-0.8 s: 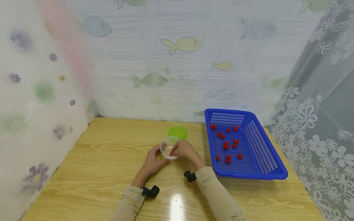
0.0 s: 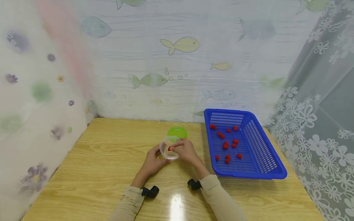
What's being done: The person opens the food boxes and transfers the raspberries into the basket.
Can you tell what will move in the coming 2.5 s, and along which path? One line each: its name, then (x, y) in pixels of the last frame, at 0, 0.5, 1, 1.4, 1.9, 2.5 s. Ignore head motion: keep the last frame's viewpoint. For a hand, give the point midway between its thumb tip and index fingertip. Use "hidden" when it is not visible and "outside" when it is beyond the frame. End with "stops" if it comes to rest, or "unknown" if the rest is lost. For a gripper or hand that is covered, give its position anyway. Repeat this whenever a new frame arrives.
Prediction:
red raspberry: (170, 149) (174, 140) (184, 138) (205, 140) (230, 137) (227, 152)
right hand: (169, 148) (174, 141) (184, 138) (205, 141) (232, 137) (240, 133)

